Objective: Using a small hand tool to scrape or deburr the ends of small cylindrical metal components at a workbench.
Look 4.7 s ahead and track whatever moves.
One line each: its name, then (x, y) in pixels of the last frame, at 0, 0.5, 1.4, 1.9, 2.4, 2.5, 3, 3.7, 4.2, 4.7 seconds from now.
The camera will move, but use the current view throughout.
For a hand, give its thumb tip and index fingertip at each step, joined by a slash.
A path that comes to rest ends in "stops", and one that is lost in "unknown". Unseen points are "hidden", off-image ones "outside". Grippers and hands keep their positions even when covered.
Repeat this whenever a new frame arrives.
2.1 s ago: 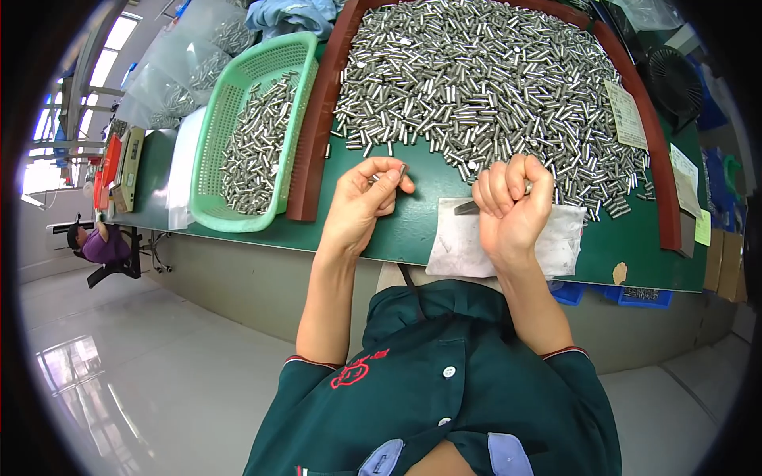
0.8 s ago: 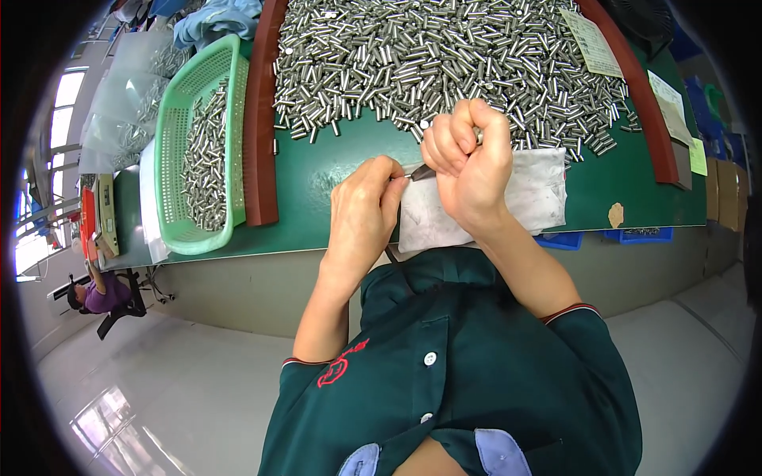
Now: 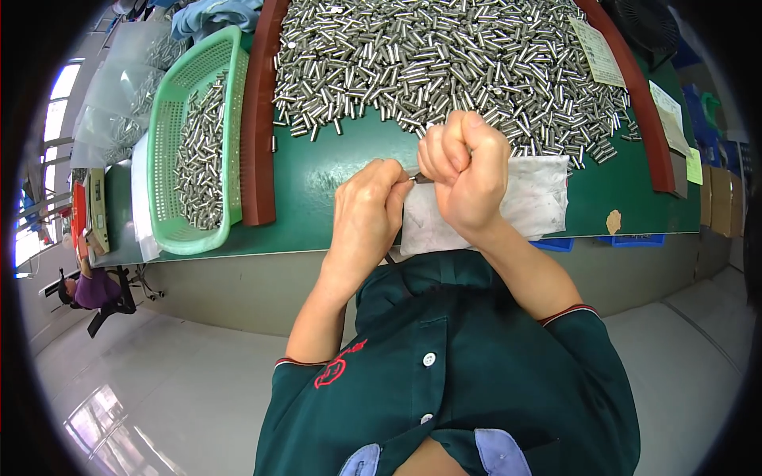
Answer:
small steel pin: (314, 133) (314, 133) (314, 133) (332, 137) (352, 143) (353, 145) (353, 146) (410, 175) stops
left hand: (403, 183)/(393, 185) (393, 170)/(387, 173) (136, 178)/(143, 164) (314, 136)/(310, 132) (347, 147)/(342, 140) (345, 151)/(341, 144) (349, 153)/(349, 142) (399, 181)/(400, 175) stops

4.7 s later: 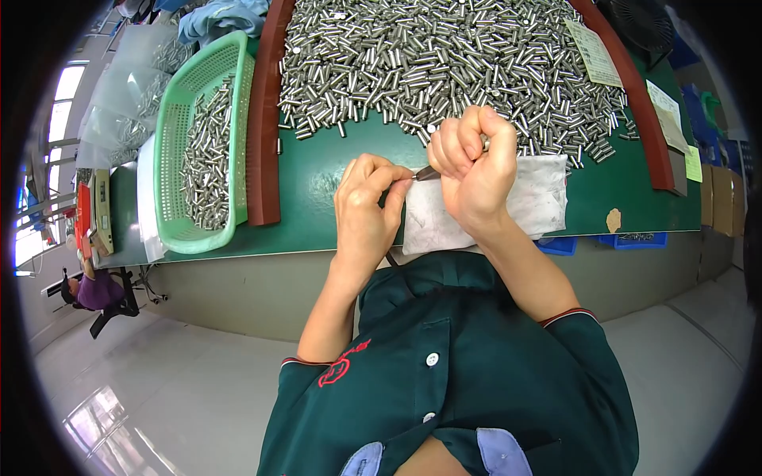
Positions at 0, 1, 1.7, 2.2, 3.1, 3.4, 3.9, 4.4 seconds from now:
small steel pin: (342, 130) (342, 130) hidden hidden (354, 152) (348, 151) (352, 140) (350, 156)
left hand: (402, 183)/(401, 176) (401, 184)/(400, 181) (326, 149)/(331, 137) (350, 135)/(342, 140) (361, 153)/(357, 148) (341, 149)/(341, 144) (343, 138)/(354, 125) (345, 148)/(358, 137)
right hand: (476, 114)/(476, 155) (488, 110)/(479, 155) (483, 117)/(481, 157) (484, 104)/(481, 146) (473, 119)/(472, 154) (474, 118)/(472, 155) (493, 108)/(485, 149) (490, 107)/(484, 149)

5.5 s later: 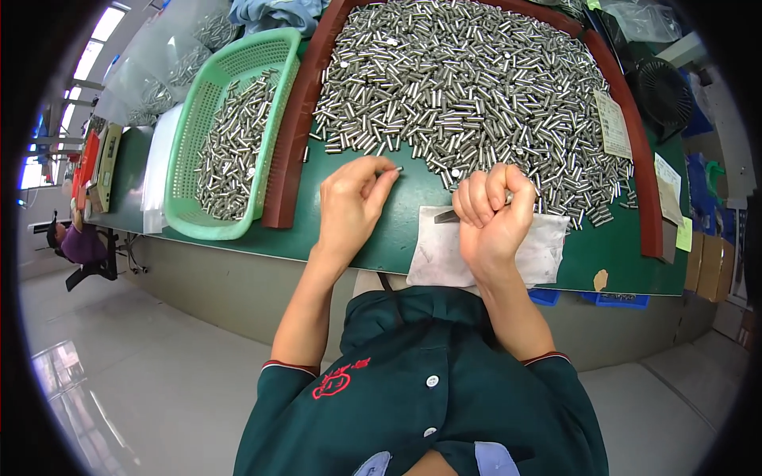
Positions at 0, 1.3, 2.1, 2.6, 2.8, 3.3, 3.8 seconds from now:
small steel pin: (396, 170) (433, 213) (426, 220) (425, 221) (425, 220) (426, 222) (372, 198)
left hand: (387, 176)/(382, 171) (420, 219)/(414, 219) (415, 224)/(412, 221) (415, 226)/(411, 223) (415, 225)/(411, 224) (416, 228)/(410, 228) (370, 199)/(377, 198)
right hand: (505, 169)/(498, 204) (521, 172)/(505, 209) (508, 171)/(497, 209) (504, 169)/(494, 208) (505, 170)/(494, 208) (484, 175)/(474, 219) (533, 162)/(519, 200)

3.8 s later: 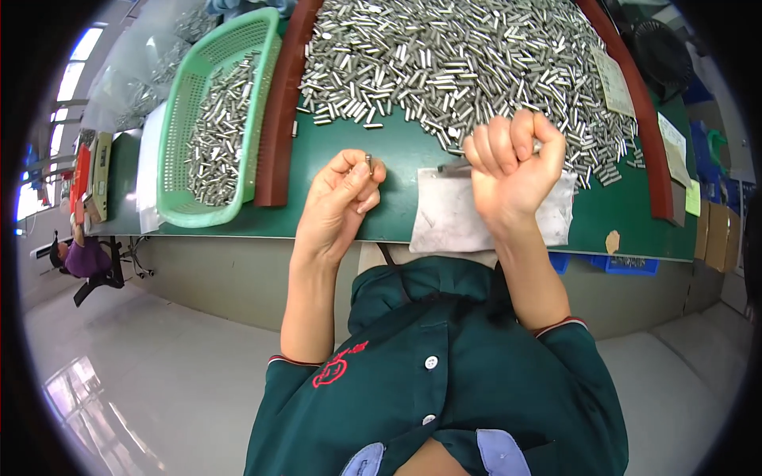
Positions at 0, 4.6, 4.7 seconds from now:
left hand: (366, 166)/(373, 164) (376, 121)/(357, 123) (377, 121)/(360, 124)

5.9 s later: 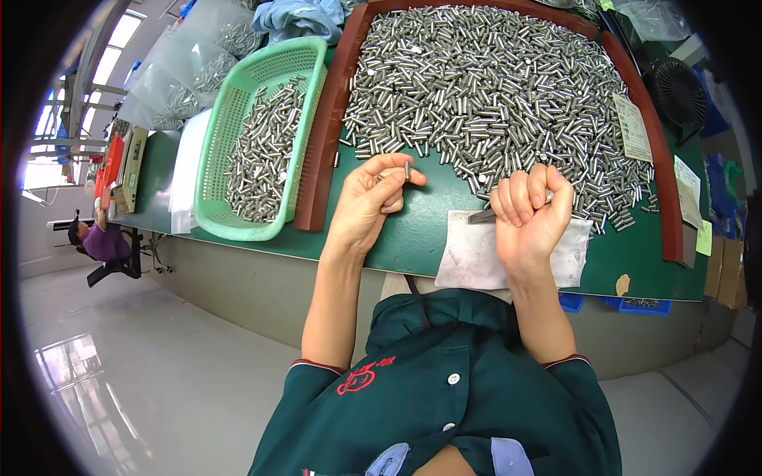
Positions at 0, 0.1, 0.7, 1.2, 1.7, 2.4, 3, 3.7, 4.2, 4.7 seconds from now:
metal deburring scraper: hidden hidden (499, 222) (485, 230) (482, 232) (477, 231) stops
small steel pin: (407, 170) (410, 173) (463, 231) (459, 234) (457, 233) (458, 234) (459, 235) (434, 219) (428, 212) hidden
left hand: (399, 172)/(408, 163) (403, 174)/(411, 168) (456, 232)/(453, 230) (450, 239)/(443, 237) (449, 236)/(444, 235) (448, 238)/(442, 238) (450, 240)/(443, 241) (424, 214)/(433, 216) (419, 206)/(436, 210) (359, 166)/(354, 163)

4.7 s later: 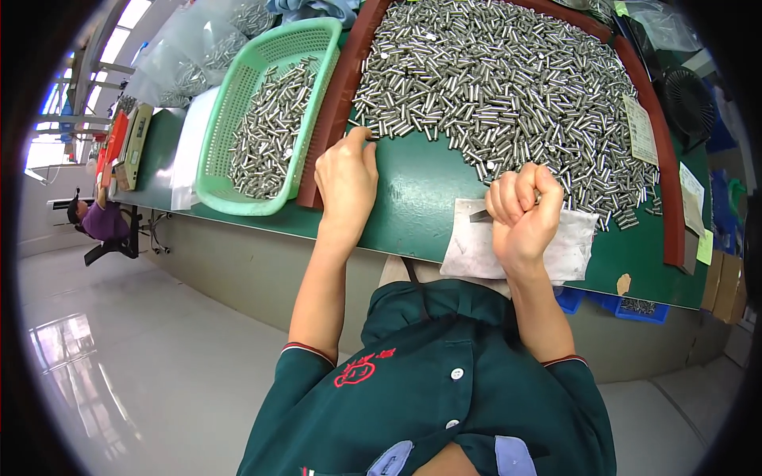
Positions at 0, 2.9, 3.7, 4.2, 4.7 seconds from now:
metal deburring scraper: (482, 215) hidden (488, 213) (488, 213) (552, 213)
small steel pin: hidden (386, 128) (419, 145) (419, 151) (437, 171)
left hand: (367, 146)/(361, 143) (377, 134)/(374, 125) (420, 152)/(423, 137) (421, 158)/(422, 146) (435, 179)/(441, 164)

